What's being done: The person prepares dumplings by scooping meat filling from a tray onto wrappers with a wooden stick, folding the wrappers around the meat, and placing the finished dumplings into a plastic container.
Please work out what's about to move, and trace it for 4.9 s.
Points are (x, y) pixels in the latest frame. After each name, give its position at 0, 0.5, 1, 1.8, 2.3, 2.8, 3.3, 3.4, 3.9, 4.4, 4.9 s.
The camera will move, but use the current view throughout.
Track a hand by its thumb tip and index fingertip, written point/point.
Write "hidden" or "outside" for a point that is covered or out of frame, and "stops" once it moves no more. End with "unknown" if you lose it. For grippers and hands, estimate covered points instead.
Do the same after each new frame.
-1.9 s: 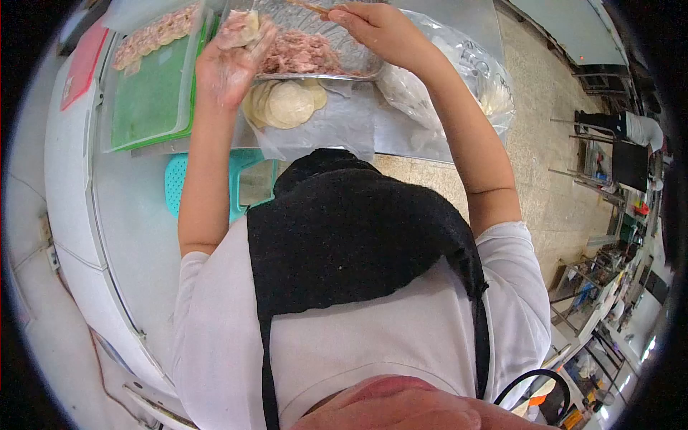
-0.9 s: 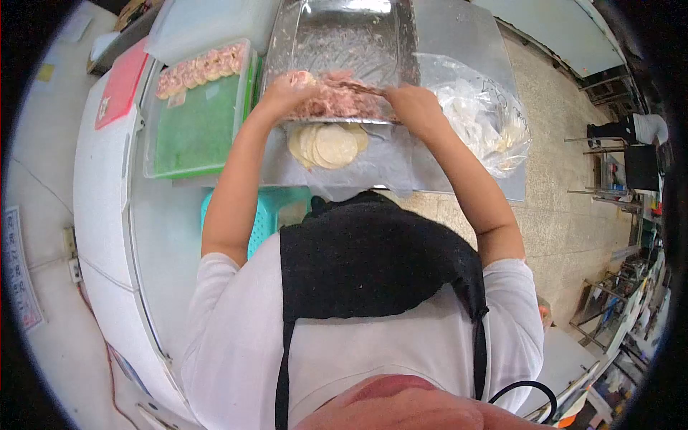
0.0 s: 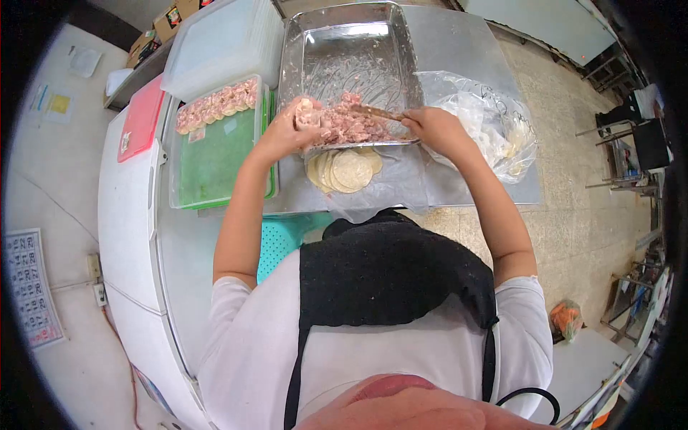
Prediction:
wooden spreading stick: (378, 112) (345, 135) (257, 144) (336, 117) (349, 139) (373, 106) (372, 136) (358, 121) (344, 113) (347, 112) (338, 108)
dumpling wrapper with meat filling: (307, 112) (305, 129) (217, 154) (249, 119) stops
dumpling wrapper with meat filling: hidden hidden hidden hidden hidden hidden (342, 163) (330, 162) (343, 151) (309, 112) (298, 102)
left hand: (324, 133)/(321, 107) (328, 141)/(313, 116) (232, 168)/(226, 144) (257, 117)/(242, 82) (313, 160)/(314, 150) (325, 164)/(320, 154) (334, 159)/(332, 154) (324, 160)/(324, 154) (335, 154)/(339, 144) (274, 104)/(300, 94) (260, 91)/(291, 82)
right hand: (407, 119)/(406, 115) (389, 138)/(384, 124) (292, 155)/(293, 140) (363, 145)/(369, 144) (383, 128)/(384, 127) (397, 93)/(405, 92) (382, 130)/(390, 132) (369, 119)/(380, 120) (354, 113)/(360, 112) (373, 115)/(371, 107) (364, 108)/(361, 103)

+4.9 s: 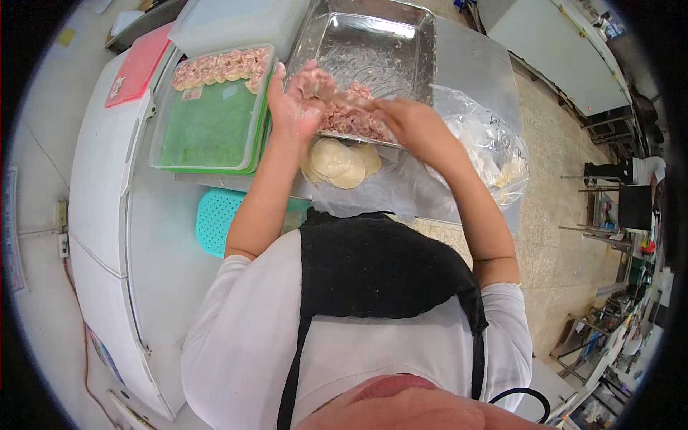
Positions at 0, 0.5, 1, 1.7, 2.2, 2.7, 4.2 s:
wooden spreading stick: (355, 102) (354, 114) (369, 115) (383, 106) (394, 112) (318, 100) (369, 133)
dumpling wrapper with meat filling: (313, 84) (309, 103) (324, 103) (338, 105) (342, 109) (273, 104) (242, 84)
left hand: (276, 63)/(310, 61) (325, 123)/(339, 95) (333, 116)/(329, 100) (358, 115)/(352, 100) (358, 119)/(351, 77) (289, 118)/(285, 87) (327, 161)/(328, 144)
right hand: (382, 109)/(379, 102) (378, 122)/(375, 119) (394, 125)/(388, 122) (419, 125)/(413, 108) (433, 126)/(419, 116) (356, 123)/(354, 104) (389, 143)/(396, 143)

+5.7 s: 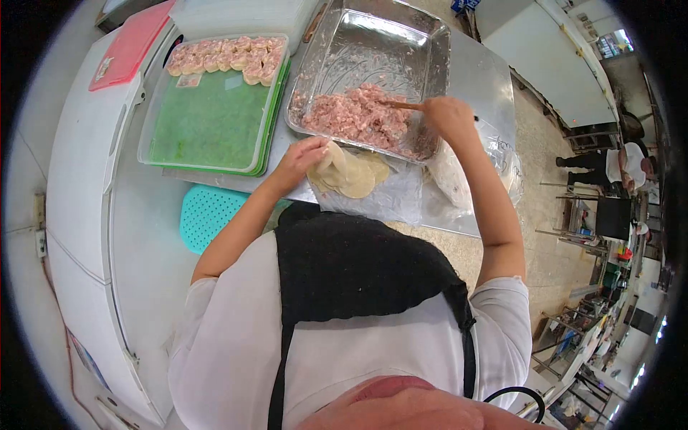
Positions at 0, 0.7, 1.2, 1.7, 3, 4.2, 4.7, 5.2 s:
wooden spreading stick: (402, 104) (357, 133) (375, 118) (370, 100) (410, 88) (419, 129) (393, 95) (317, 92)
dumpling wrapper with meat filling: (332, 159) (334, 150) (327, 100) (324, 91) (347, 80) (370, 119) (329, 101) (218, 94)
left hand: (332, 154)/(333, 153) (327, 148)/(332, 138) (298, 66)/(335, 65) (302, 69)/(322, 67) (342, 74)/(347, 61) (381, 128)/(390, 98) (348, 128)/(343, 94) (224, 111)/(222, 85)
right hand: (429, 108)/(432, 109) (366, 133)/(375, 139) (386, 124)/(387, 115) (397, 129)/(396, 116) (441, 113)/(430, 105) (448, 147)/(436, 133) (433, 121)/(427, 108) (344, 115)/(347, 102)

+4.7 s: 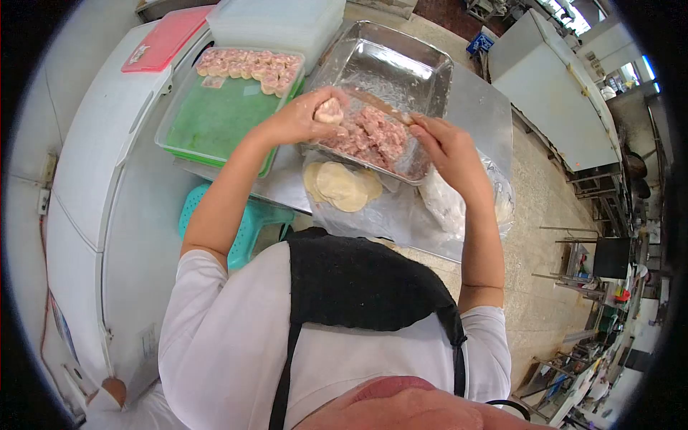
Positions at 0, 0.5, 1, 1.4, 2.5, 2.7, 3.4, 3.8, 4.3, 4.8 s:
wooden spreading stick: (382, 106) (320, 101) (365, 138) (402, 154) (379, 160) (392, 132) (365, 117) (392, 121) (387, 130) (385, 120)
dumpling wrapper with meat filling: (329, 111) (237, 96) (252, 84) stops
dumpling wrapper with meat filling: hidden hidden hidden hidden (313, 134) (324, 115) (329, 97) (347, 102) (341, 119) (330, 115)
left hand: (342, 134)/(342, 106) (239, 110)/(242, 88) (254, 86)/(248, 54) (256, 89)/(258, 60) (306, 125)/(305, 116) (310, 102)/(320, 98) (301, 69)/(337, 79) (352, 114)/(357, 67) (351, 131)/(346, 115) (339, 131)/(345, 97)
right hand: (415, 129)/(412, 120) (339, 120)/(343, 112) (375, 162)/(372, 163) (423, 155)/(436, 164) (391, 163)/(396, 167) (395, 135)/(392, 148) (388, 137)/(392, 130) (416, 135)/(409, 135) (411, 147)/(406, 137) (415, 145)/(411, 138)

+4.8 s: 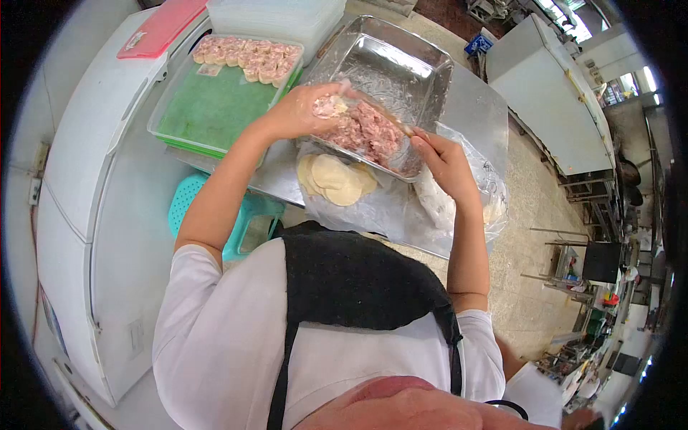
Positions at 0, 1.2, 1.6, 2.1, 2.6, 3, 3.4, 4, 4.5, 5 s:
wooden spreading stick: (385, 114) (316, 99) (355, 120) (384, 129) (403, 163) (392, 162) (382, 142) (363, 111) (381, 117) (363, 110)
dumpling wrapper with meat filling: (329, 106) (218, 71) (242, 69) stops
dumpling wrapper with meat filling: hidden hidden hidden hidden hidden hidden hidden (333, 160) (361, 92) (343, 99)
left hand: (338, 123)/(345, 89) (222, 76)/(215, 48) (244, 71)/(237, 42) (358, 137)/(357, 112) (368, 187)/(370, 179) (368, 181)/(372, 171) (330, 179)/(336, 167) (341, 146)/(337, 147) (331, 71)/(359, 74) (322, 64)/(351, 77)
right hand: (414, 140)/(410, 133) (329, 121)/(336, 119) (372, 142)/(375, 137) (400, 136)/(406, 140) (422, 163)/(422, 165) (396, 158)/(404, 170) (364, 114)/(369, 118) (373, 115)/(374, 136) (395, 129)/(394, 133) (397, 131)/(398, 119)

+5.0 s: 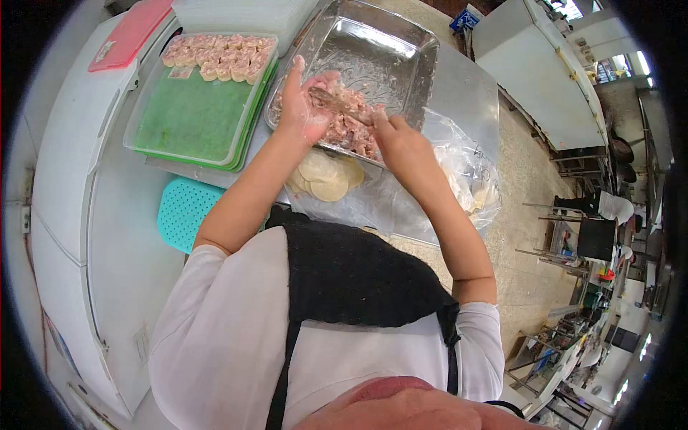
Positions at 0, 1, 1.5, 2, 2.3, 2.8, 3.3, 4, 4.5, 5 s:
wooden spreading stick: (343, 106) (373, 131) (374, 128) (365, 115) (360, 128) (298, 92) (348, 128) (400, 144) (381, 154) (373, 147)
dumpling wrapper with meat filling: (321, 94) (342, 119) (333, 109) (330, 101) (310, 85) (258, 70) (175, 70) (197, 70) stops
left hand: (296, 58)/(329, 68) (355, 134)/(363, 111) (345, 127)/(337, 104) (343, 116)/(341, 99) (319, 107)/(316, 84) (270, 87)/(271, 68) (181, 78)/(179, 52) (205, 82)/(200, 52) (326, 173)/(327, 164) (352, 174)/(350, 167)
right hand: (381, 127)/(381, 113) (406, 152)/(398, 143) (406, 136)/(406, 128) (392, 136)/(390, 124) (385, 141)/(389, 139) (324, 119)/(335, 103) (353, 156)/(354, 149) (424, 142)/(434, 150) (392, 152)/(397, 154) (389, 147)/(393, 149)

